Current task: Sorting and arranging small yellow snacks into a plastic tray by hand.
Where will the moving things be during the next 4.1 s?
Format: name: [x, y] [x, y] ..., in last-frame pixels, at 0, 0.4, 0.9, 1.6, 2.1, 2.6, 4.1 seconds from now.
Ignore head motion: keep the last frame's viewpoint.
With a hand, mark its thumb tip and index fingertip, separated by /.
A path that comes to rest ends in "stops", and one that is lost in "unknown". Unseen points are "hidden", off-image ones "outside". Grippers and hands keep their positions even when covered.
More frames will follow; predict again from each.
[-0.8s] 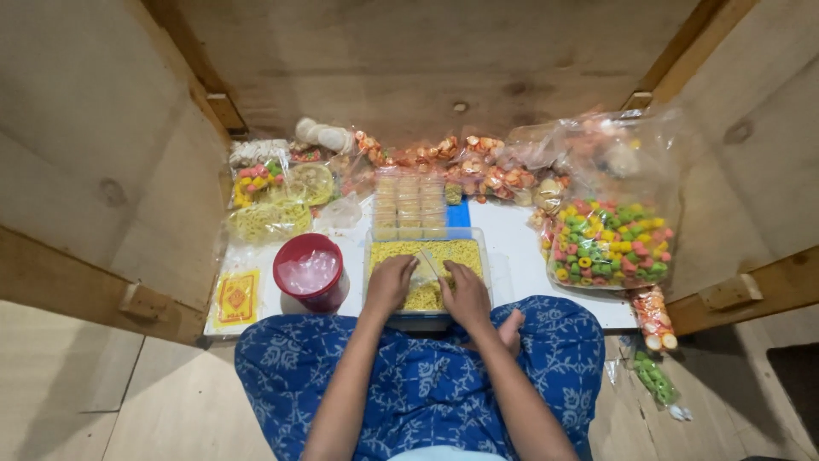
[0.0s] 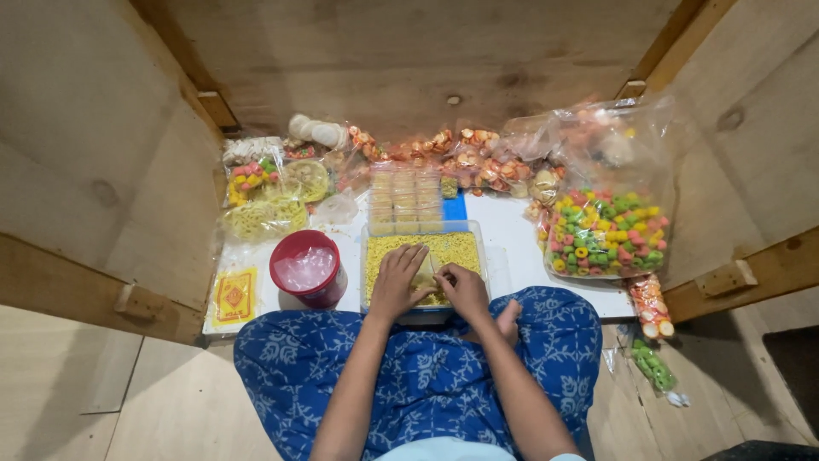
left hand: [435, 291]/[429, 248] [431, 291]/[431, 255] [430, 291]/[435, 259] [432, 290]/[433, 257] [434, 287]/[427, 252] [432, 291]/[436, 262] [414, 261]/[406, 240]

